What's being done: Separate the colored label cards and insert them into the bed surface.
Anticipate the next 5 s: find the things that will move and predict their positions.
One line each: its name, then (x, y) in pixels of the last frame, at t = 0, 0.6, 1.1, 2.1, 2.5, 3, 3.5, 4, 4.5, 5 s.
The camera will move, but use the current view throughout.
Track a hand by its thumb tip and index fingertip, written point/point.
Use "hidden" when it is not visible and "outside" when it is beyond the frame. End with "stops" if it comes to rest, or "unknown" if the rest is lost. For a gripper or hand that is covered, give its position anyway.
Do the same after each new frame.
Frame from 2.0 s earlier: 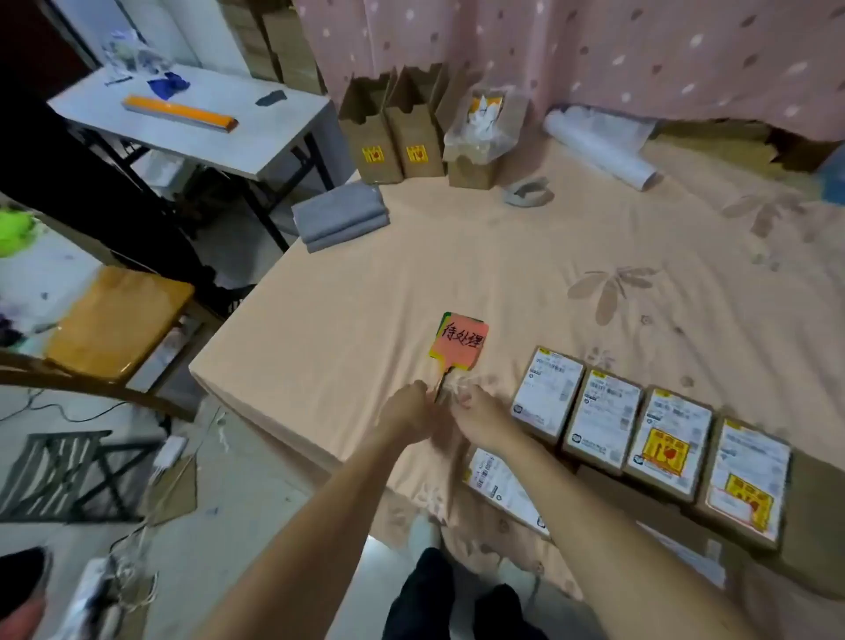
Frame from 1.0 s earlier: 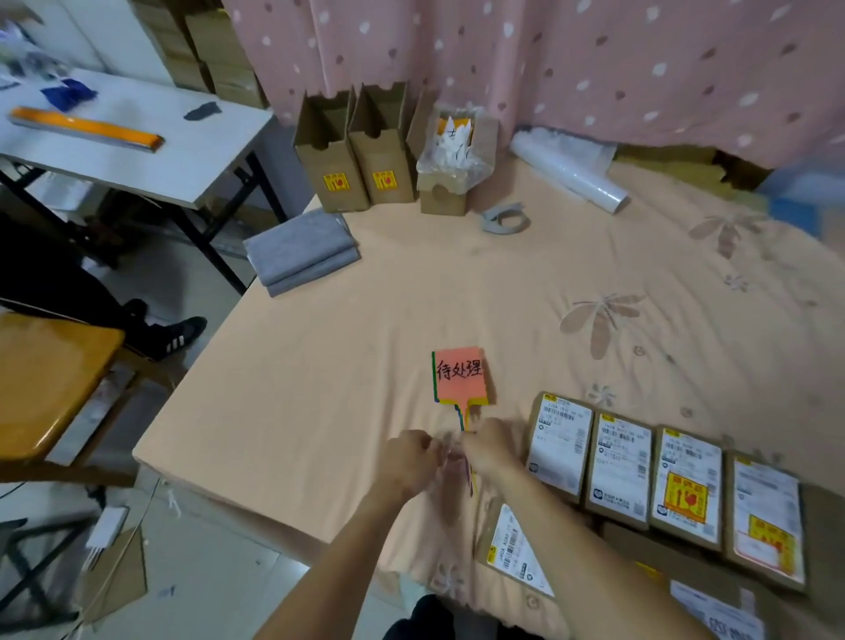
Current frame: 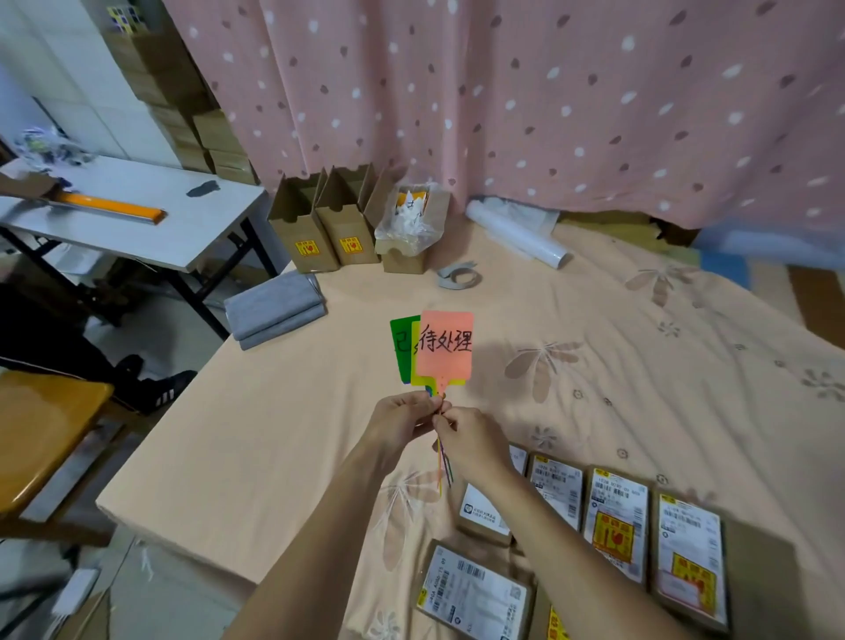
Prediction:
orange label card: (445, 346) (425, 345) (464, 329) (463, 340) stops
yellow label card: (416, 354) (397, 352) (376, 361) (404, 349) (416, 350) (430, 351) (533, 325) (569, 355) (569, 351) (576, 359)
green label card: (401, 348) (383, 343) (346, 351) (373, 338) (383, 340) (399, 343) (391, 348) (404, 349) (426, 330) (498, 298)
left hand: (439, 403)/(446, 408) (424, 399)/(428, 398) (388, 402)/(388, 400) (418, 392)/(417, 392) (433, 397)/(431, 395) (443, 397)/(446, 400) (424, 393)/(428, 396) (432, 394)/(434, 397) (452, 379)/(454, 384) (506, 357)/(511, 360)
right hand: (437, 415)/(437, 435) (426, 389)/(426, 386) (456, 358)/(455, 358) (427, 396)/(426, 400) (433, 406)/(434, 411) (448, 404)/(448, 408) (524, 368)/(521, 367) (564, 389)/(558, 390) (578, 377)/(571, 388) (539, 364)/(530, 371)

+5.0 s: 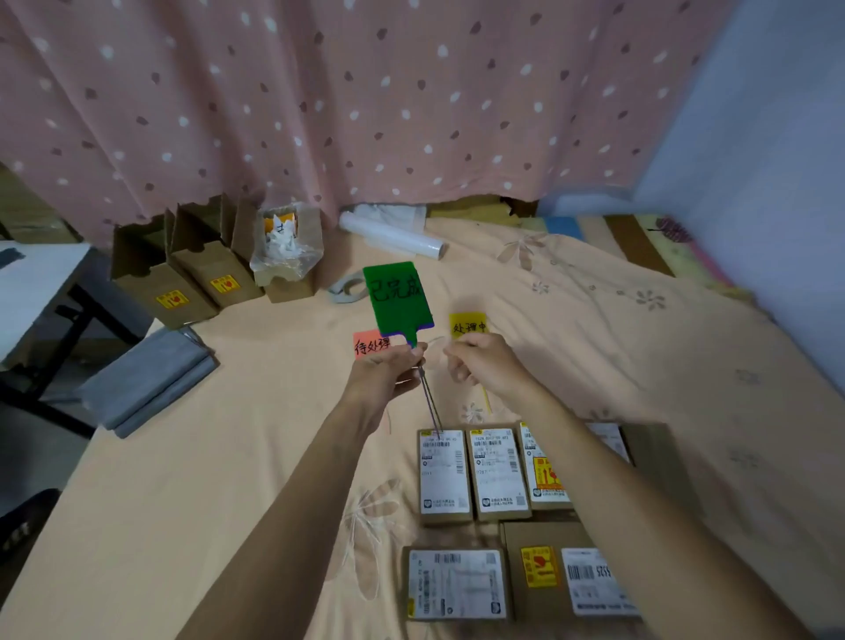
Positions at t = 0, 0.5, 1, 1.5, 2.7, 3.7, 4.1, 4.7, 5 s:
green label card: (397, 298) (482, 297) (568, 292) (564, 325) stops
purple label card: hidden (449, 304) (496, 312) (480, 330) (591, 300) (663, 323) (646, 329) stops
left hand: (421, 351)/(426, 352) (491, 357)/(491, 365) (540, 346)/(532, 353) (521, 365)/(520, 368) (625, 366)/(637, 360) (663, 387)/(660, 388) (655, 402)/(644, 399) (659, 398)/(653, 396) (602, 413)/(602, 412)
right hand: (451, 348)/(445, 356) (492, 374)/(490, 381) (581, 343)/(577, 346) (592, 359)/(581, 364) (654, 385)/(639, 392) (682, 357)/(675, 358) (674, 363)/(661, 364) (665, 359)/(657, 356) (625, 375)/(612, 370)

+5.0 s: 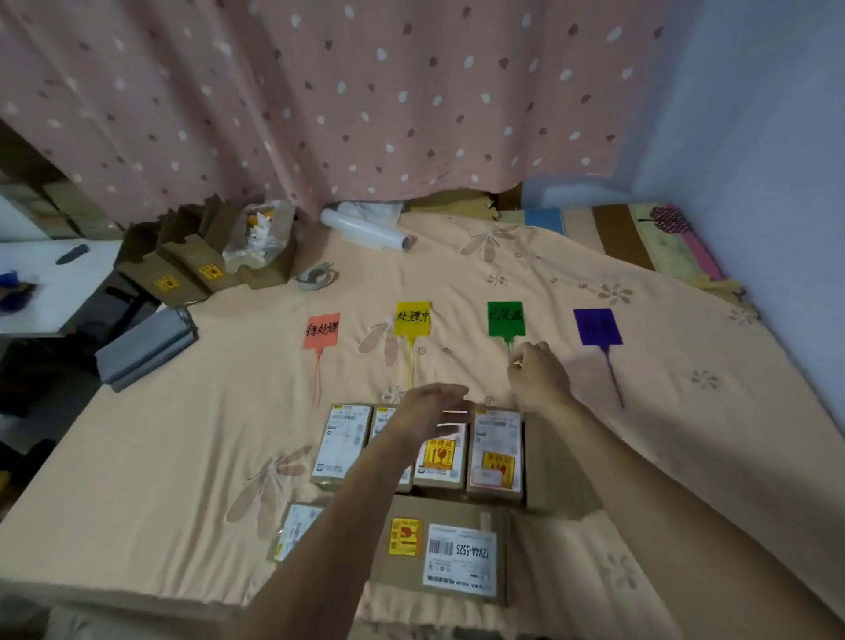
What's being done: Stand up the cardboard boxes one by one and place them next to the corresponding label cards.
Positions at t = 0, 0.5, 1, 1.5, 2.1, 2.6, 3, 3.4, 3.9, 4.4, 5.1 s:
small cardboard box with handwriting: (297, 530) (297, 530) (297, 552) (290, 551) (282, 398) (311, 375) (321, 382) (325, 392) (330, 396) (250, 403) (248, 377)
left hand: (461, 394)/(469, 395) (305, 479)/(317, 478) (263, 524)/(276, 526) (253, 544)/(277, 538) (225, 389)/(234, 387) (246, 355)/(258, 337) (293, 395)/(311, 363) (329, 474)/(316, 409) (348, 501)/(302, 402) (237, 475)/(223, 421) (237, 430)/(239, 386)
right hand: (519, 363)/(513, 359) (372, 473)/(378, 461) (344, 537)/(345, 535) (337, 548)/(336, 565) (337, 410)/(362, 388) (368, 388)/(401, 366) (364, 428)/(359, 415) (378, 435)/(355, 419) (378, 433)/(337, 419) (309, 435)/(281, 439) (284, 395)/(300, 395)

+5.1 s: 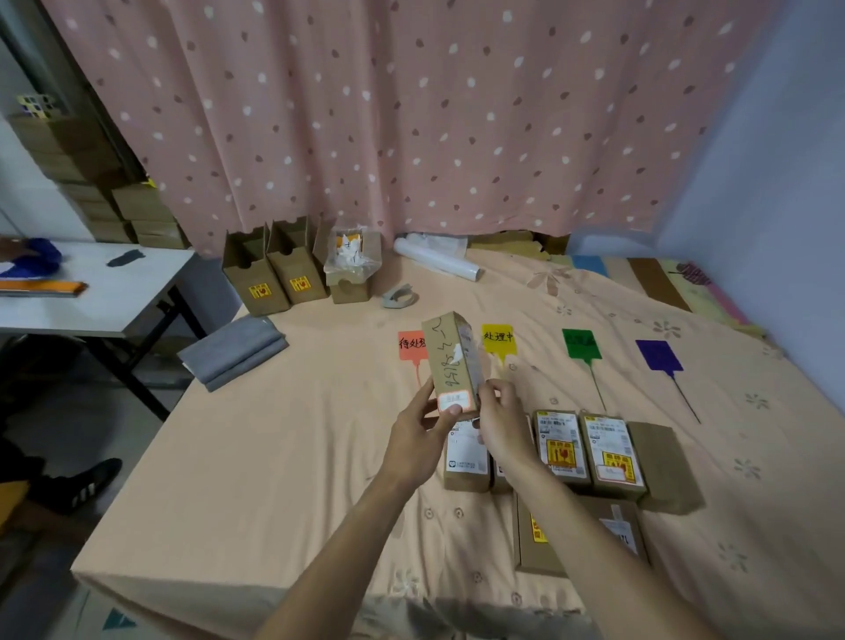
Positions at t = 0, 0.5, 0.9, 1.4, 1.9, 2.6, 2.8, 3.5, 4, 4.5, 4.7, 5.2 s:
small cardboard box with handwriting: (453, 363) (461, 328) (449, 322) stops
small cardboard box with shipping label: (466, 453) (466, 453) (466, 453) (466, 453) (466, 453) (466, 453) (464, 444) (507, 340) (571, 290) (606, 297) (614, 298) (579, 292)
left hand: (455, 406)/(447, 370) (453, 350)/(449, 337) (444, 339)/(442, 330) (430, 346)/(431, 349) (415, 387)/(422, 390) (450, 469)/(457, 464) (449, 473)/(458, 466) (495, 368)/(488, 358) (570, 340)/(542, 317) (677, 360)/(606, 308) (621, 333)/(595, 307) (560, 336)/(585, 331)
right hand: (482, 380)/(479, 385) (471, 338)/(460, 346) (453, 334)/(454, 337) (461, 340)/(462, 340) (466, 382)/(471, 384) (476, 465)/(479, 480) (473, 468)/(470, 473) (543, 361)/(545, 359) (628, 335)/(634, 315) (642, 350)/(612, 335) (648, 342)/(638, 321) (580, 355)/(646, 311)

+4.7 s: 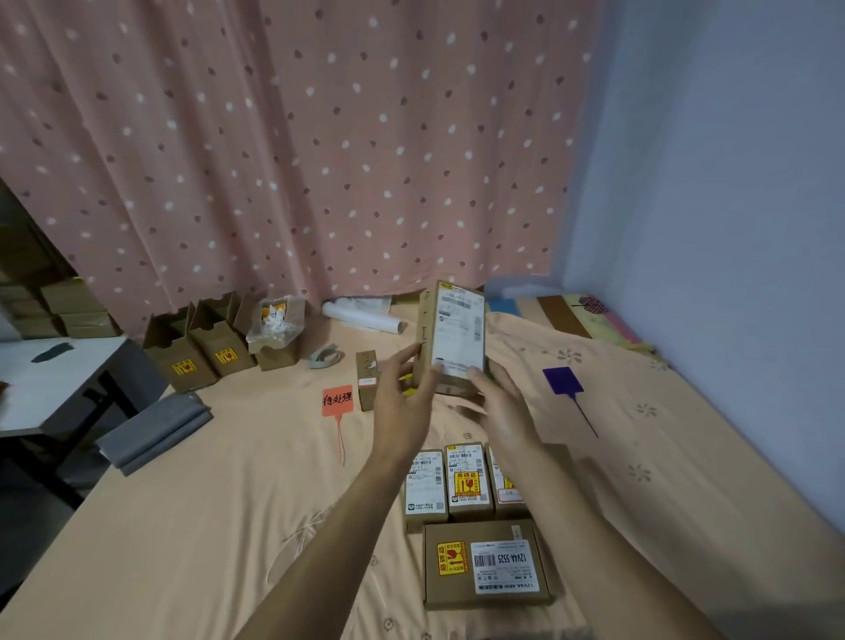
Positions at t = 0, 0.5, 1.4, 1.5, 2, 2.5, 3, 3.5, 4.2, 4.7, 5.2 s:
small cardboard box with shipping label: (453, 335) (422, 334) (394, 423) (401, 425) (456, 369) (453, 356) (451, 360) (450, 367) stops
small cardboard box with fragile sticker: (425, 488) (425, 488) (425, 488) (425, 488) (425, 488) (425, 488) (425, 488) (425, 488) (425, 488) (419, 486) (403, 454)
left hand: (438, 362)/(424, 344) (402, 372)/(428, 365) (376, 450)/(391, 430) (387, 448)/(400, 431) (448, 384)/(452, 376) (448, 373)/(445, 371) (446, 373)/(439, 375) (415, 404)/(417, 404) (400, 511)/(396, 504) (415, 528)/(410, 516) (397, 490)/(387, 482)
right hand: (470, 368)/(467, 351) (409, 385)/(458, 342) (381, 467)/(413, 426) (391, 464)/(419, 427) (449, 391)/(463, 379) (459, 372)/(462, 364) (456, 376)/(463, 382) (457, 389)/(465, 392) (434, 501)/(433, 495) (427, 505)/(421, 499) (424, 481)/(412, 459)

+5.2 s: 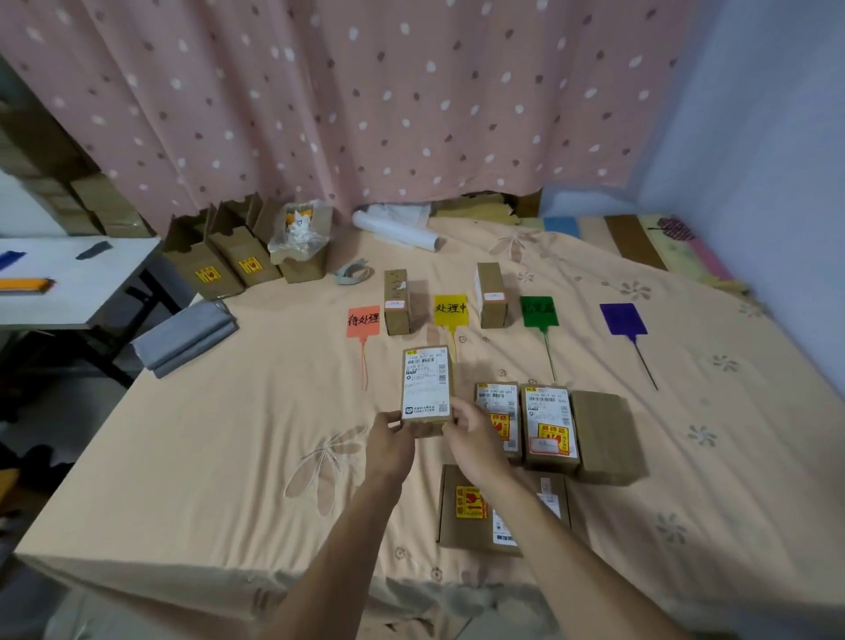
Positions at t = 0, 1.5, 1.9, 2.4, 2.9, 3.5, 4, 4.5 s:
small cardboard box with fragile sticker: (426, 388) (532, 259) (531, 271) (512, 289) (487, 353) (512, 326) (506, 320) (501, 325)
left hand: (416, 427)/(407, 417) (586, 345)/(505, 286) (482, 337)/(486, 310) (474, 336)/(495, 316) (461, 400)/(480, 388) (504, 354)/(511, 351) (497, 345)/(510, 339) (492, 351)/(499, 343)
right hand: (446, 423)/(435, 397) (570, 311)/(541, 295) (525, 331)/(567, 281) (482, 353)/(566, 304) (471, 393)/(527, 359) (521, 357)/(526, 347) (509, 346)/(511, 339) (504, 352)/(506, 345)

